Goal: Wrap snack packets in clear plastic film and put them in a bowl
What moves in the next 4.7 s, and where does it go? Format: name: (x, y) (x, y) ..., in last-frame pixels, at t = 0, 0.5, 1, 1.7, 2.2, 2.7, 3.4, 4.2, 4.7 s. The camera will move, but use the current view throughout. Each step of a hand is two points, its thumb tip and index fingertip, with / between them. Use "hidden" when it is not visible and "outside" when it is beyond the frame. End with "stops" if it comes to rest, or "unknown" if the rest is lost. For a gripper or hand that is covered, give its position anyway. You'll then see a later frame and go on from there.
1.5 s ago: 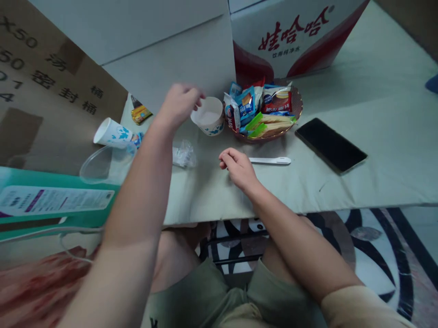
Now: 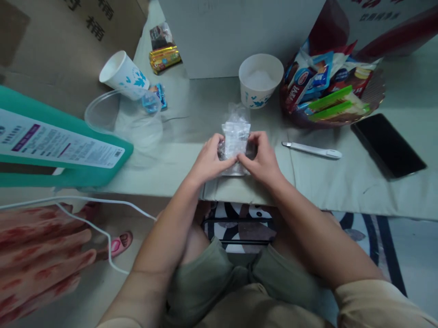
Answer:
white snack packets: (235, 146) (238, 167) (225, 137) (236, 135) (222, 123) (225, 133) (229, 147) (235, 149) (239, 153)
clear plastic film: (236, 132) (241, 160) (228, 135) (239, 136) (229, 125) (230, 132) (232, 141) (244, 152) (241, 174)
white utility knife: (313, 150) (313, 150) (313, 150) (261, 147) (253, 152) (288, 141) (299, 153) stops
left hand: (237, 160)/(226, 147) (247, 174)/(238, 127) (230, 137)/(223, 126) (233, 148)/(235, 139) (226, 134)/(212, 130) unknown
right hand: (237, 155)/(244, 141) (243, 157)/(237, 146) (274, 147)/(268, 131) (261, 147)/(254, 148) (252, 156)/(256, 171) (289, 145)/(289, 138) (257, 151)/(249, 145) (253, 171)/(248, 172) (255, 182)/(250, 178)

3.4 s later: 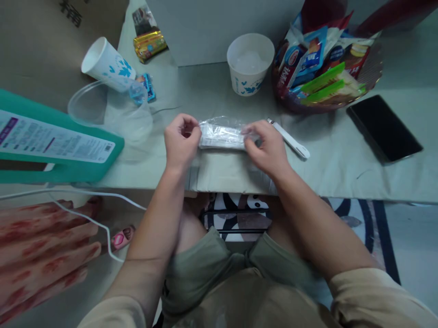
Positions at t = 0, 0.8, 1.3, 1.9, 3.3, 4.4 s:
white snack packets: (222, 138) (228, 141) (231, 145) (232, 155) (300, 119) (348, 63)
clear plastic film: (222, 130) (234, 141) (233, 164) (251, 141) (241, 146) (240, 147)
left hand: (199, 127)/(196, 127) (211, 159)/(213, 161) (223, 158)/(221, 146) (207, 137)/(206, 147) (207, 123)/(203, 131) (203, 119)/(205, 132)
right hand: (247, 140)/(240, 134) (244, 161)/(238, 161) (247, 172)/(242, 168) (240, 166)/(236, 165) (320, 139)/(306, 120) (354, 93)/(366, 55)

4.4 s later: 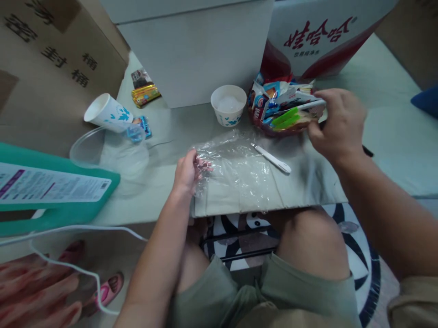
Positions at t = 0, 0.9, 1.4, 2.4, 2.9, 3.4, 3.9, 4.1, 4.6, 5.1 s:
clear plastic film: (233, 169) (222, 151) (230, 177) (225, 170) (219, 176) (214, 181) (221, 181) (226, 188) (245, 192) (227, 166)
left hand: (198, 150)/(200, 160) (185, 156)/(183, 164) (204, 189)/(207, 173) (179, 166)/(178, 164) (182, 168)/(178, 173) (171, 169)/(166, 184) (193, 179)/(184, 157) (198, 181)/(192, 157) (201, 172)/(179, 140) (218, 171)/(220, 165)
right hand: (312, 121)/(311, 96) (276, 140)/(277, 148) (274, 138)/(276, 145) (260, 147)/(263, 145) (252, 162)/(256, 148) (252, 168)/(252, 148) (254, 187)/(243, 162) (242, 184)/(240, 156) (234, 181)/(238, 178) (240, 167)/(236, 164)

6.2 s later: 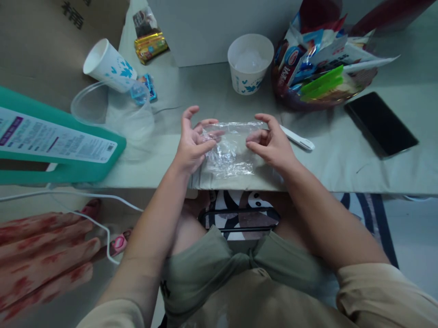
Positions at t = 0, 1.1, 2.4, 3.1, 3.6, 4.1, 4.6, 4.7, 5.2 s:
white snack packets: (359, 60) (359, 60) (359, 60) (359, 60) (359, 60) (359, 60) (359, 60) outside outside
clear plastic film: (231, 148) (236, 137) (252, 60) hidden hidden hidden hidden hidden hidden
red glass bowl of snacks: (324, 71) (324, 71) (324, 71) (324, 71) (324, 71) (324, 71) (351, 55) (419, 38) outside
left hand: (222, 140)/(212, 119) (216, 134)/(213, 124) (243, 66)/(250, 59) (251, 81)/(247, 79) (239, 124)/(241, 121) (250, 121)/(255, 122) (282, 103)/(284, 98) (325, 83)/(328, 75) (397, 56)/(388, 69)
right hand: (243, 143)/(253, 117) (249, 142)/(257, 129) (322, 91)/(303, 100) (323, 96)/(311, 103) (297, 107)/(292, 117) (336, 94)/(336, 97) (352, 92)/(346, 86) (403, 88)/(395, 83) outside

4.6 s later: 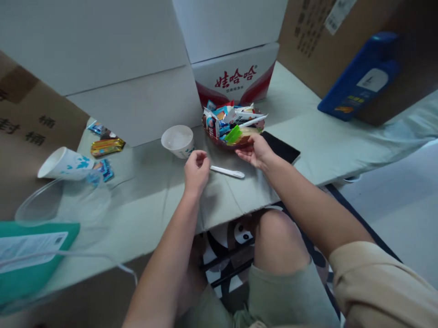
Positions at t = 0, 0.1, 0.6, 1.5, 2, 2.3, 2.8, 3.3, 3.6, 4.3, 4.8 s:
white snack packets: (248, 118) (268, 109) (319, 87) (284, 65) (284, 65) (284, 65) (284, 65) hidden hidden hidden hidden
red glass bowl of snacks: (232, 127) (252, 117) (303, 95) (280, 73) (280, 73) (280, 73) (280, 73) hidden hidden hidden hidden
clear plastic bowl: (66, 206) (66, 206) (66, 206) (66, 206) (66, 206) (66, 218) (222, 131) (221, 139) stops
gold snack packets: (107, 147) (107, 147) (107, 147) (107, 147) (107, 147) (107, 147) (107, 147) (107, 147) (107, 147) (120, 156) (129, 163)
blue snack packets: (101, 172) (101, 172) (101, 172) (101, 172) (101, 172) (101, 172) (101, 172) (101, 172) (99, 172) (104, 183) (107, 191)
left hand: (208, 159)/(207, 156) (226, 143)/(225, 138) (264, 115)/(266, 121) (224, 131)/(233, 136) (148, 197)/(148, 203) (163, 204)/(168, 202) (175, 193)/(177, 196) (111, 194)/(105, 190) (132, 159)/(109, 153) unknown
right hand: (245, 142)/(241, 139) (266, 135)/(261, 134) (305, 106)/(302, 106) (268, 128)/(261, 124) (127, 186)/(109, 186) (88, 210)/(90, 216) (227, 154)/(218, 148) (190, 189)/(177, 182) (187, 179)/(178, 174) (178, 188)/(172, 185) (174, 192)/(168, 187)

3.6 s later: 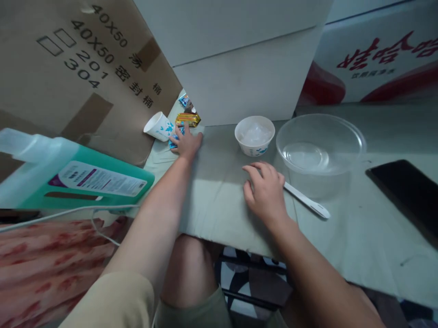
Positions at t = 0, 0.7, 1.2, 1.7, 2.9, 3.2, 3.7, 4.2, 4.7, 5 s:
gold snack packets: (188, 119) (194, 130) (199, 138) (238, 172) (235, 193) (242, 199) (234, 188) (239, 190) (254, 193) (254, 195)
blue snack packets: (176, 138) (178, 148) (179, 156) (209, 181) (216, 183) stops
clear plastic film: hidden hidden hidden (232, 160) (245, 169) (248, 173) (234, 176) (246, 182) (254, 174) (251, 168)
right hand: (250, 181)/(242, 170) (236, 185)/(231, 179) (230, 187)/(226, 178) (237, 194)/(235, 168) (250, 194)/(260, 177) (252, 191)/(264, 180) (243, 229)/(252, 186) (240, 216)/(244, 208) (245, 212)/(269, 170) (249, 204)/(268, 169)

